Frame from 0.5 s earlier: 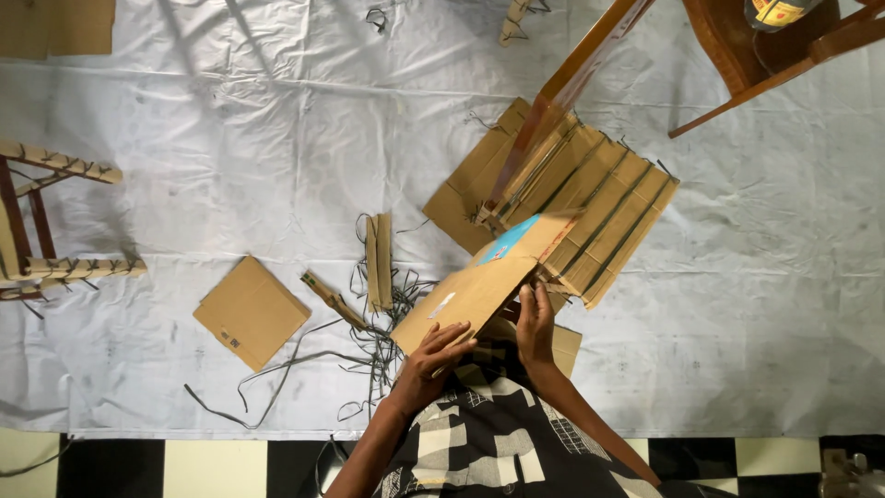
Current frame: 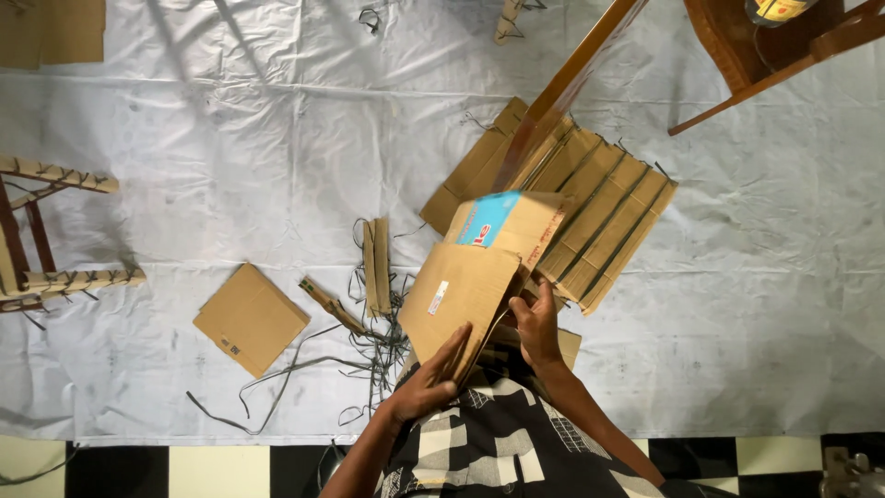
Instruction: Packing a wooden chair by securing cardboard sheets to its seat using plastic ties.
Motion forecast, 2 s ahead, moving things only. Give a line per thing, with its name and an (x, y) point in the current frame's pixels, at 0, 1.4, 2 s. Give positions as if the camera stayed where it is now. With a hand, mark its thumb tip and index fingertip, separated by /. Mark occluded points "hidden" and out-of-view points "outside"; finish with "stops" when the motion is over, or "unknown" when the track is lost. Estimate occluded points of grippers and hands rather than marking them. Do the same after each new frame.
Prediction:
plain cardboard sheet with white label: (454, 302) (376, 258) (428, 224)
cardboard sheet with blue print: (509, 238) (499, 270) (535, 246)
left hand: (464, 389)/(469, 325) (359, 262)/(366, 260) (415, 224)/(422, 221)
right hand: (511, 303)/(522, 268) (517, 288)/(538, 258) (550, 255)/(566, 228)

